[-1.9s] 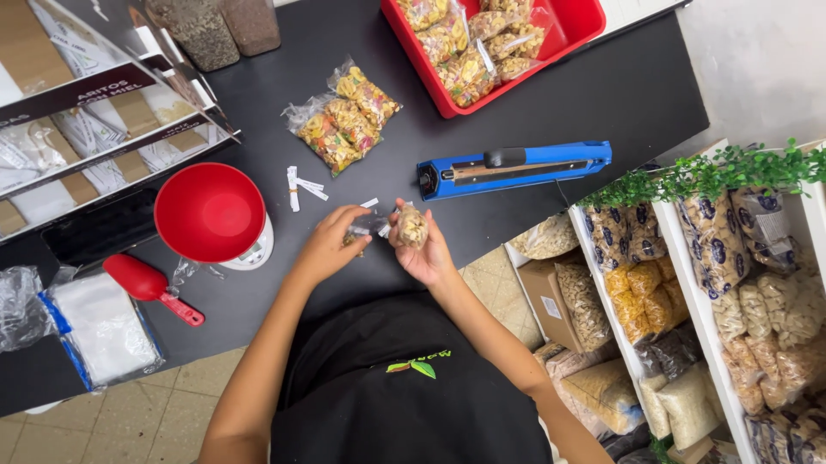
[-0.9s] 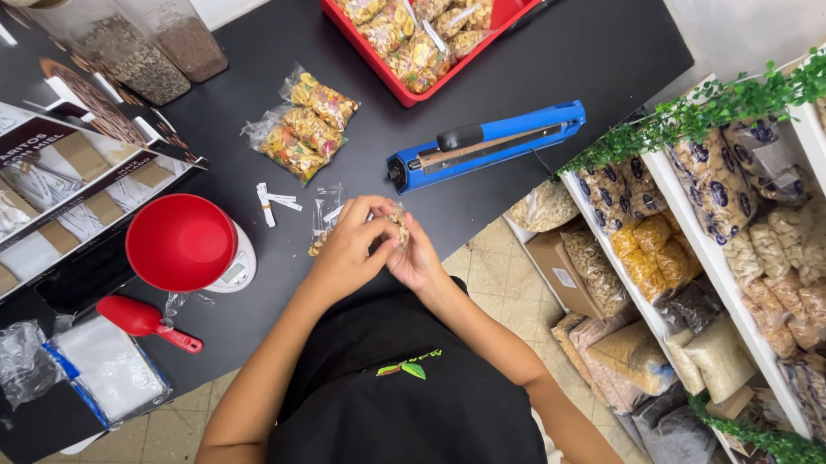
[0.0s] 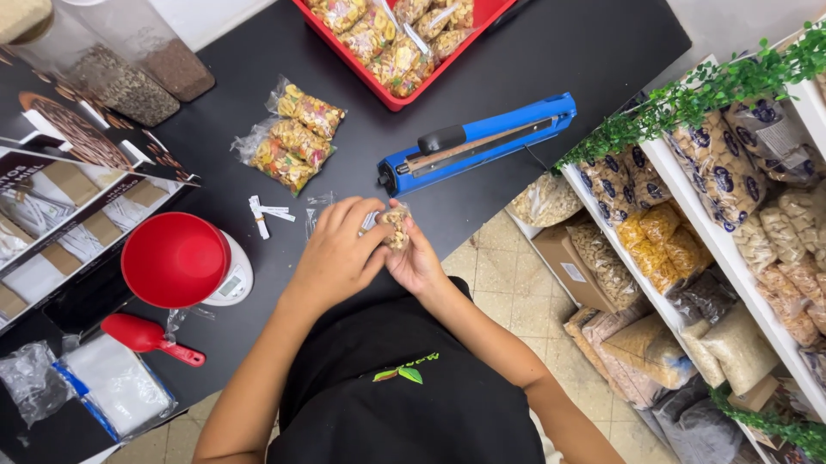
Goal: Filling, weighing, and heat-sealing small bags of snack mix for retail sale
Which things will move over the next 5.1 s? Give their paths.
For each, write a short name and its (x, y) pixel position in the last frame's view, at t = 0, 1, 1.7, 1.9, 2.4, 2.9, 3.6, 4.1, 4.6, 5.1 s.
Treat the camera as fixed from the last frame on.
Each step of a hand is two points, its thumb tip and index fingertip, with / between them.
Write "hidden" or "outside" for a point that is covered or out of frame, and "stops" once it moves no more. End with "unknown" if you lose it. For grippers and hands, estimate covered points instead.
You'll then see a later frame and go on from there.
clear plastic snack bag (source of the mix): (395, 228) (396, 236) (393, 238) (392, 239) (396, 237) (390, 238) (387, 238) (402, 224) (399, 215) (374, 217)
clear plastic bag with granola mix: (318, 214) (318, 214) (318, 214) (318, 214) (318, 214) (318, 214) (318, 214) (318, 214) (302, 247) (287, 251)
left hand: (388, 249)/(390, 231) (401, 261)/(400, 255) (398, 271)/(394, 268) (397, 275)/(391, 270) (390, 226)/(390, 224) (368, 210)/(370, 205) (363, 222)/(352, 217) (309, 206)/(309, 192) (316, 198)/(308, 209) (311, 249)/(312, 246)
right hand: (406, 217)/(390, 199) (406, 219)/(380, 205) (404, 223)/(379, 210) (404, 223)/(378, 210) (401, 225)/(388, 207) (396, 227)/(385, 209) (395, 231)/(380, 209) (417, 216)/(402, 197) (416, 205)/(403, 187) (383, 222)/(391, 187)

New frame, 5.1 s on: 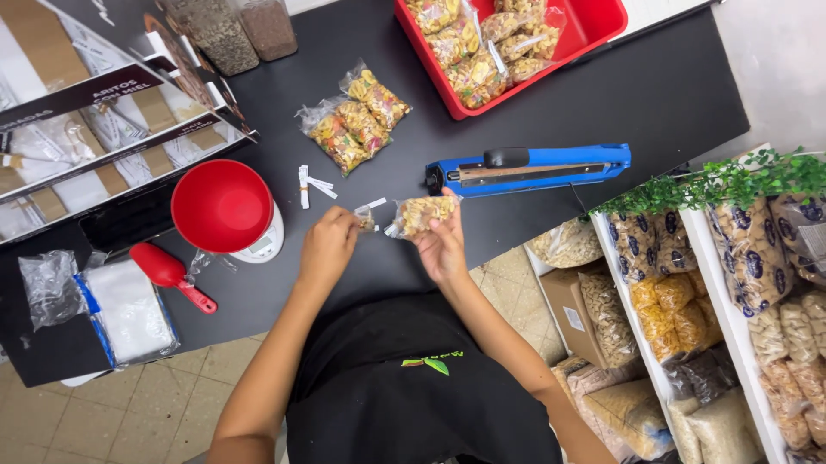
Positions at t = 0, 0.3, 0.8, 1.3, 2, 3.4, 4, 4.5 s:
clear plastic snack bag (source of the mix): (423, 214) (399, 209) (392, 212) (394, 211) (378, 222) (386, 203) stops
clear plastic bag with granola mix: (365, 222) (338, 243) (315, 247) (316, 234) (318, 233) (302, 230) (305, 227) (312, 222)
left hand: (355, 228)/(357, 226) (355, 232)/(361, 219) (358, 225)/(361, 205) (364, 225)/(367, 203) (357, 224)/(365, 210) (359, 222)/(363, 185) (359, 222)/(363, 187) (359, 216)/(352, 216)
right hand: (433, 220)/(446, 190) (394, 216)/(424, 184) (377, 221)/(415, 185) (374, 221)/(414, 188) (373, 236)/(370, 202) (372, 221)/(401, 176) stops

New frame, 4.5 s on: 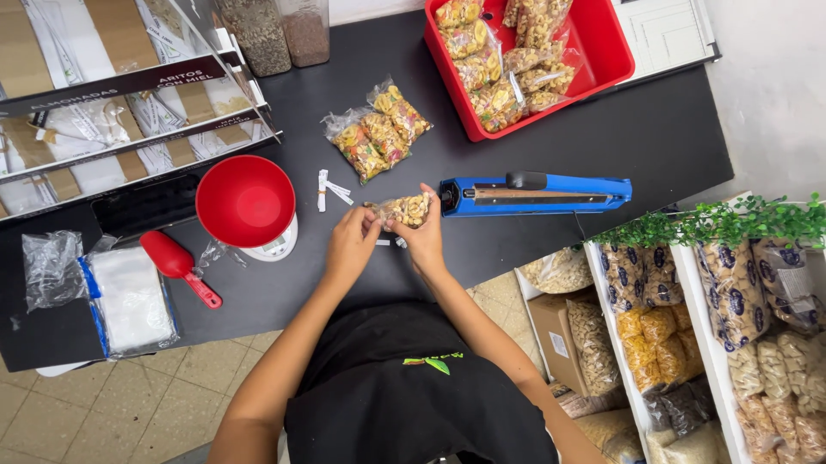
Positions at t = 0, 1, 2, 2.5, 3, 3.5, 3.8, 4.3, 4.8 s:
clear plastic snack bag (source of the mix): (405, 210) (408, 212) (392, 214) (378, 201) (374, 200) (369, 200) (367, 205) (371, 207) (377, 202)
left hand: (379, 222)/(372, 221) (391, 233)/(384, 198) (395, 235)/(386, 193) (390, 224)/(379, 189) (388, 221)/(377, 185) (390, 219)/(373, 186) (388, 218)/(372, 190) (389, 224)/(373, 191) (393, 209)/(380, 194)
right hand: (387, 223)/(425, 183) (384, 225)/(426, 184) (375, 231)/(384, 189) (399, 217)/(397, 194) (387, 223)/(390, 219) (382, 221)/(385, 217) (389, 221)/(392, 213) stops

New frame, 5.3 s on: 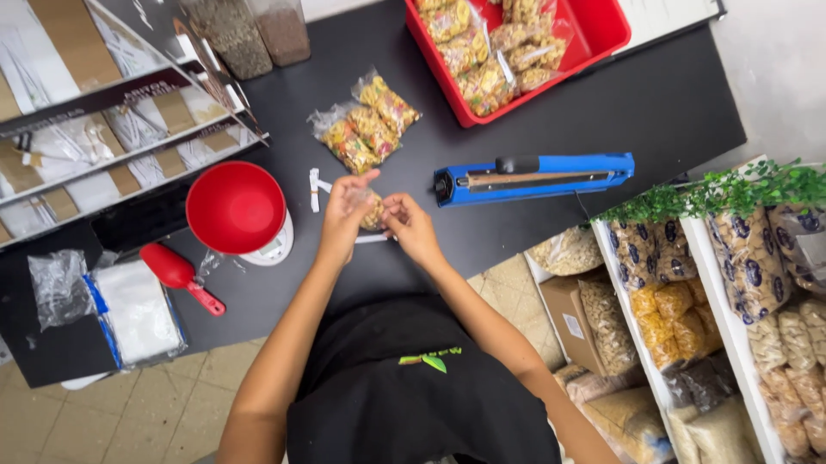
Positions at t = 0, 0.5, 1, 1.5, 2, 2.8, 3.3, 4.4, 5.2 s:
clear plastic snack bag (source of the mix): (360, 200) (371, 201) (389, 205) (380, 207) (377, 211) (400, 198) (419, 199) (294, 298) (201, 269)
clear plastic bag with granola mix: (373, 217) (373, 218) (366, 217) (369, 217) (366, 216) (374, 215) (375, 216) (225, 394) (242, 353)
left hand: (372, 197)/(363, 185) (367, 220)/(360, 191) (367, 235)/(363, 192) (385, 226)/(377, 198) (384, 230)/(374, 197) (384, 236)/(378, 198) (384, 218)/(387, 206) (204, 384)/(219, 376) (208, 333)/(224, 327)
right hand: (384, 215)/(383, 202) (385, 215)/(379, 195) (383, 220)/(388, 195) (380, 233)/(383, 200) (386, 211)/(382, 205) (416, 194)/(422, 182) (449, 207)/(449, 202) (314, 303)/(305, 294) (247, 379)/(237, 305)

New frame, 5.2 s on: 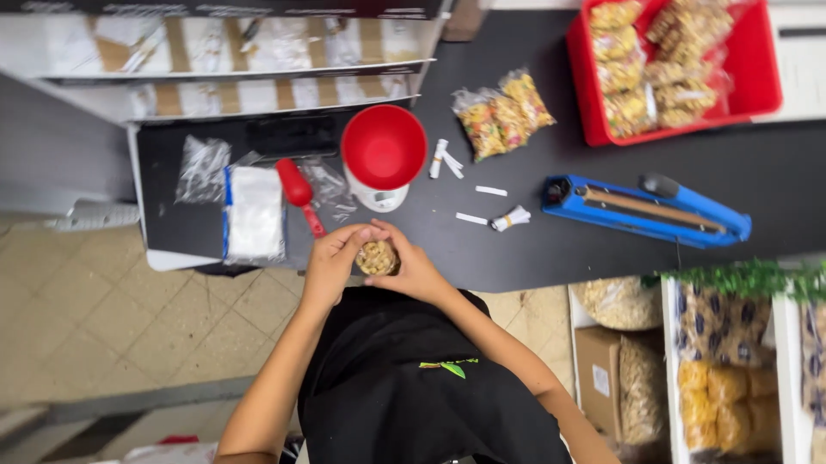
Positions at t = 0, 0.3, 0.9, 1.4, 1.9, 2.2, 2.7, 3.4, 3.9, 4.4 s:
clear plastic bag with granola mix: (377, 256) (429, 247) (518, 242) (577, 253) (622, 237) (623, 238) (616, 233) (622, 234) (610, 236) (586, 238)
left hand: (369, 224)/(382, 224) (428, 214)/(439, 215) (550, 230)/(544, 234) (552, 284)/(583, 222) (580, 262)/(594, 223) (587, 265)/(601, 223) (592, 261)/(607, 223) (596, 261)/(610, 226) (583, 261)/(601, 228) (565, 258)/(583, 232)
right hand: (364, 285)/(374, 217) (412, 274)/(419, 230) (482, 252)/(500, 216) (551, 264)/(580, 223) (673, 260)/(688, 242) (682, 241)/(680, 241) (657, 232)/(656, 233) (661, 251)/(672, 234) (649, 263)/(662, 255) (617, 248)/(625, 257)

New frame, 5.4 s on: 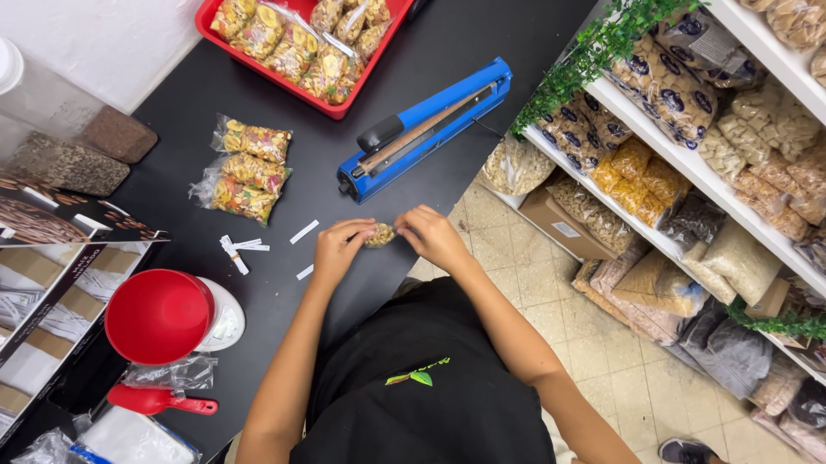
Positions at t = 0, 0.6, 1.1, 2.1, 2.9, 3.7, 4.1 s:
clear plastic bag with granola mix: (378, 235) (375, 239) (375, 230) (393, 226) (428, 160) stops
left hand: (373, 231)/(377, 229) (370, 227)/(370, 227) (371, 229)/(370, 229) (381, 224)/(371, 227) (408, 146)/(392, 132) (395, 135)/(392, 128) (386, 135)/(389, 139)
right hand: (397, 232)/(399, 229) (382, 229)/(378, 225) (384, 227)/(384, 226) (402, 210)/(401, 213) (423, 123)/(423, 128) (423, 118)/(428, 119) (417, 109)/(423, 111)

